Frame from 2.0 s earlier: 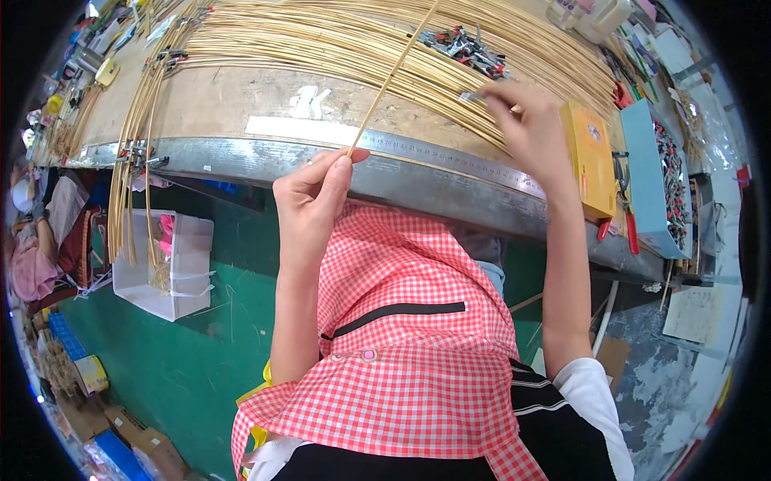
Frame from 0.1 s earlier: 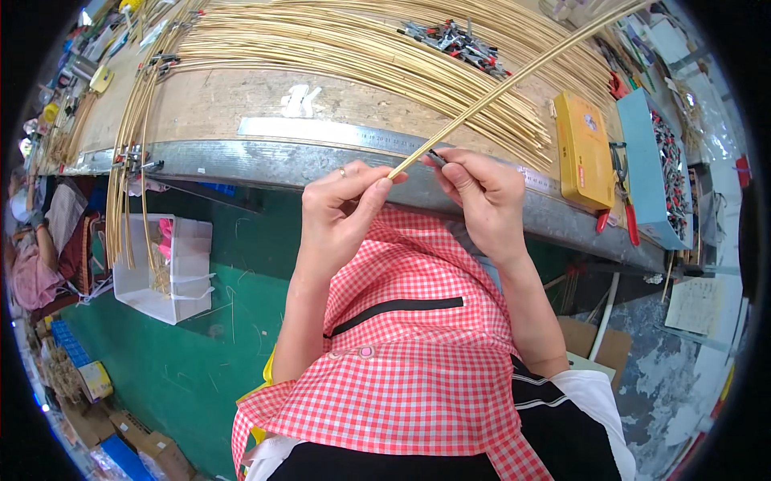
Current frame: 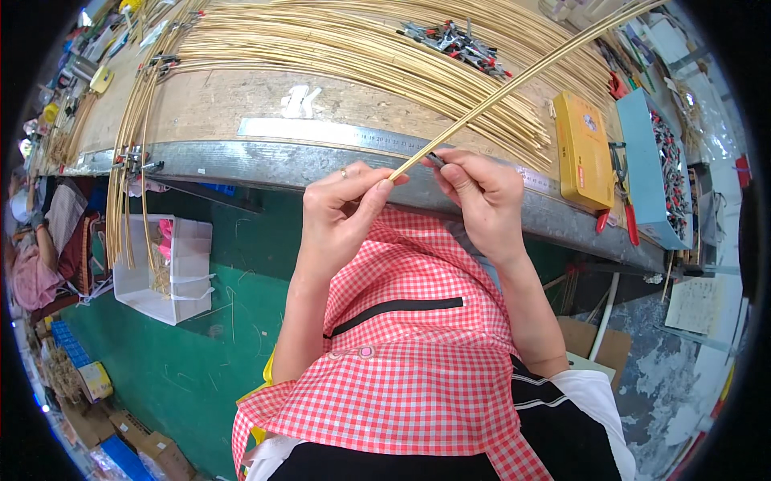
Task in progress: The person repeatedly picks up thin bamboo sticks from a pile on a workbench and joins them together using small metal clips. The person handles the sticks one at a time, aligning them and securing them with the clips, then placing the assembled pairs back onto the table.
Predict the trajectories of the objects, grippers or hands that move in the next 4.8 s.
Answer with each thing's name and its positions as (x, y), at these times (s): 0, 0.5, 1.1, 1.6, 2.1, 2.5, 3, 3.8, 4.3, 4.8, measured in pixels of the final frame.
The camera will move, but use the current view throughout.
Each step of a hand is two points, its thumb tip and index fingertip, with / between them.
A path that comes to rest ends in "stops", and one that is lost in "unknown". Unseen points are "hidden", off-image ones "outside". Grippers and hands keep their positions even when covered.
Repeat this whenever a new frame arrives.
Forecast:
pair of thin bamboo sticks: (504, 91) (510, 93) (525, 124) (480, 136) (429, 161) (426, 183) (408, 129) (398, 131) (407, 140) (409, 144)
small metal clip with black tips: (436, 160) (435, 162) (388, 202) (327, 223) (299, 241) (275, 257) hidden hidden hidden hidden
small metal clip with red tips: hidden hidden hidden hidden hidden hidden hidden (451, 127) (400, 174) (399, 171)
left hand: (388, 183)/(400, 173) (388, 186)/(400, 176) (359, 196)/(365, 184) (317, 176)/(313, 146) (371, 191)/(374, 179) (388, 205)/(391, 193) (353, 181)/(362, 185) (354, 173)/(362, 177) (366, 174)/(370, 174) (370, 176)/(372, 172)
right hand: (441, 170)/(435, 161) (442, 173)/(437, 168) (518, 130)/(503, 117) (422, 155)/(407, 151) (416, 184)/(408, 161) (450, 169)/(445, 160) (483, 60)/(479, 46) (457, 137)/(441, 111) (408, 181)/(395, 165) (407, 176)/(398, 161)

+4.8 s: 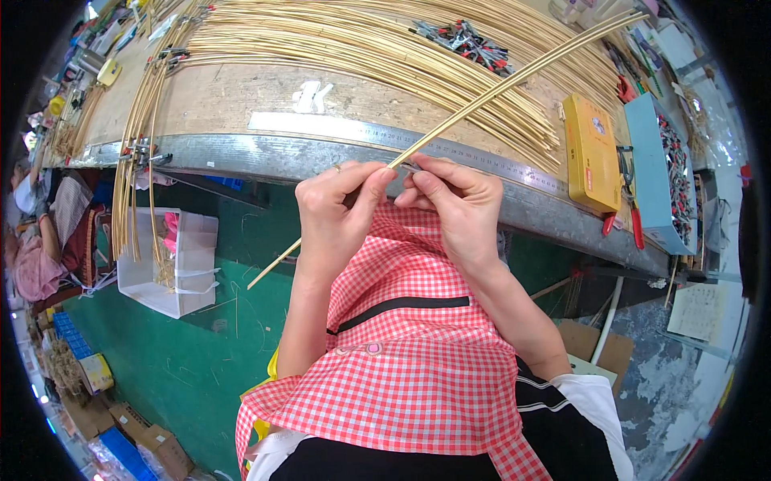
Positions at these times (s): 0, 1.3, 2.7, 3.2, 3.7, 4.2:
pair of thin bamboo sticks: (422, 142) (414, 192) (343, 160) (335, 157) (371, 165) (378, 180)
small metal clip with red tips: (411, 168) (397, 238) (313, 246) (310, 248) hidden hidden
small metal clip with red tips: hidden hidden hidden (509, 59) (393, 169) (403, 178)
left hand: (381, 173)/(384, 169) (397, 206)/(398, 187) (337, 165)/(349, 175) (332, 161)/(346, 169) (367, 169)/(375, 174) (382, 182)/(387, 179)
right hand: (419, 174)/(410, 159) (381, 211)/(373, 208) (514, 59)/(516, 55) (510, 53)/(513, 44) (408, 186)/(393, 170) (421, 178)/(412, 156)

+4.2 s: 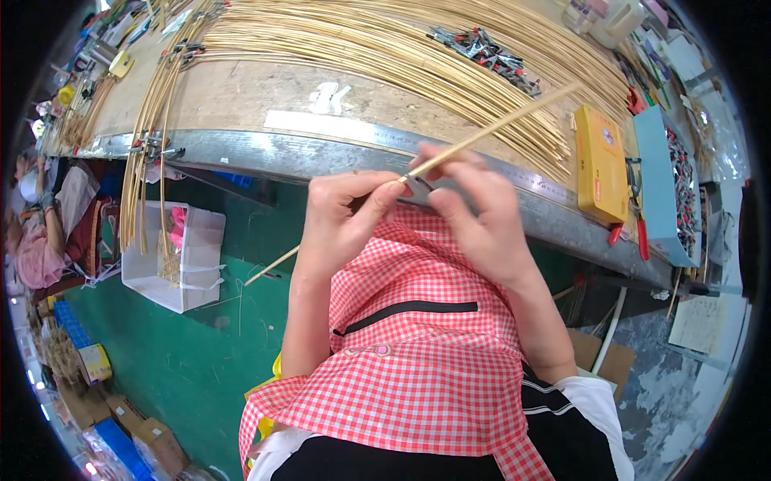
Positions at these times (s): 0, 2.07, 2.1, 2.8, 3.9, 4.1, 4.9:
pair of thin bamboo sticks: (395, 184) (150, 113) (151, 107) hidden hidden hidden hidden
left hand: (398, 186)/(403, 183) (115, 219)/(112, 203) (119, 218)/(115, 202) (184, 179)/(192, 159) (273, 157)/(284, 154) (274, 153)/(284, 148) (278, 161)/(289, 156)
right hand: (438, 184)/(430, 161) (566, 76)/(567, 75) (567, 77)/(568, 76) (568, 77)/(572, 76) (458, 229)/(458, 225) (474, 221)/(468, 194) (450, 242)/(431, 214)

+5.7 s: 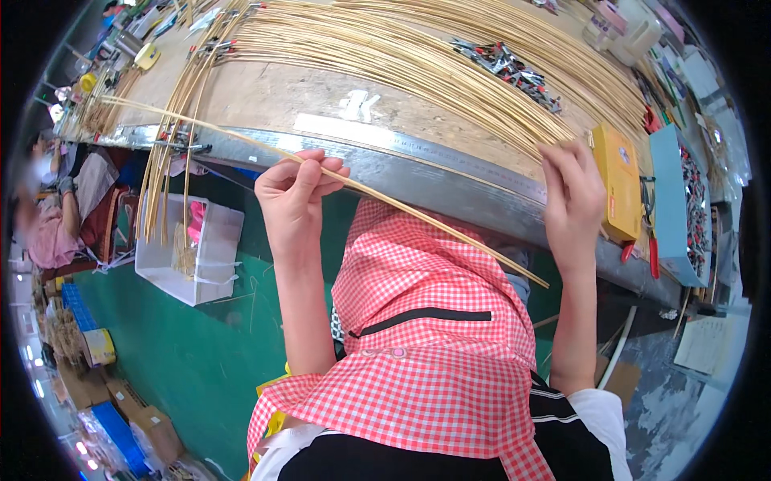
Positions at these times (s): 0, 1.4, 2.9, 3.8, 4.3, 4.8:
pair of thin bamboo sticks: (316, 167) (422, 177) (441, 76) (492, 104) (522, 120) (545, 127)
small metal clip with black tips: hidden hidden hidden (490, 182) (490, 192) (506, 179)
left hand: (308, 159)/(317, 152) (364, 173)/(363, 153) (379, 159)/(385, 153) (422, 178)/(426, 177) (439, 189)/(442, 189) (448, 196)/(452, 196)
right hand: (547, 166)/(545, 153) (454, 223)/(456, 213) (512, 82)/(510, 77) (505, 187)/(494, 172) (490, 204)/(489, 185) (517, 186)/(506, 173)

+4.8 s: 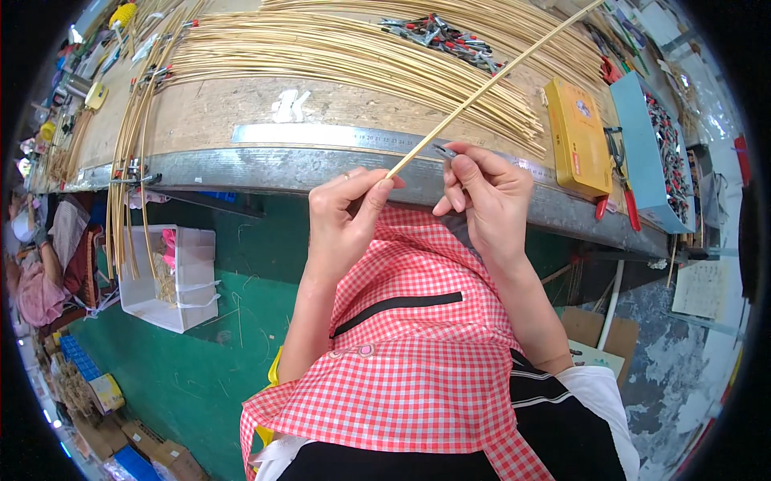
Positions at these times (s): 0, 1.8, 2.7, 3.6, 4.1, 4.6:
pair of thin bamboo sticks: (482, 90) (478, 154) (487, 176) (405, 119) (406, 121) (414, 128)
small metal clip with red tips: hidden hidden hidden (416, 154) (395, 177) (398, 188)
left hand: (388, 182)/(394, 181) (377, 221)/(378, 195) (397, 219)/(404, 219) (358, 175)/(367, 179) (361, 173)/(367, 174) (368, 177)/(373, 175)
right hand: (459, 159)/(446, 147) (345, 239)/(333, 224) (425, 214)/(421, 197) (422, 153)/(401, 149) (410, 181)/(387, 168) (408, 176)/(390, 175)

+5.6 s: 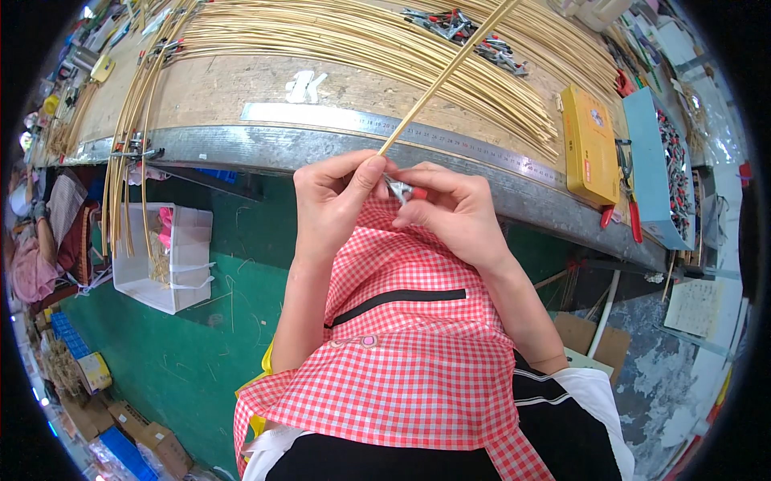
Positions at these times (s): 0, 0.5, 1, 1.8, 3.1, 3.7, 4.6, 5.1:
pair of thin bamboo sticks: (419, 106) (426, 112) (444, 124) (475, 163) (427, 195) (359, 151) (389, 169) (397, 172)
small metal clip with black tips: hidden hidden hidden hidden (285, 256) (269, 260) (247, 266) (250, 264)
small metal clip with red tips: (405, 191) (408, 170) (424, 169) (436, 201) hidden hidden (291, 226) (298, 227)
small metal clip with red tips: hidden hidden hidden hidden hidden hidden (460, 135) (421, 176)
left hand: (381, 160)/(392, 162) (385, 162)/(394, 168) (397, 172)/(403, 171) (399, 194)/(411, 182) (421, 198)/(432, 195) (352, 160)/(361, 165) (384, 170)/(389, 173) (396, 173)/(398, 169)
right hand: (403, 197)/(392, 178) (417, 183)/(408, 162) (437, 173)/(416, 161) (494, 158)/(480, 141) (460, 182)/(456, 174) (475, 42)/(478, 38) (475, 151)/(467, 133) (432, 191)/(421, 168)

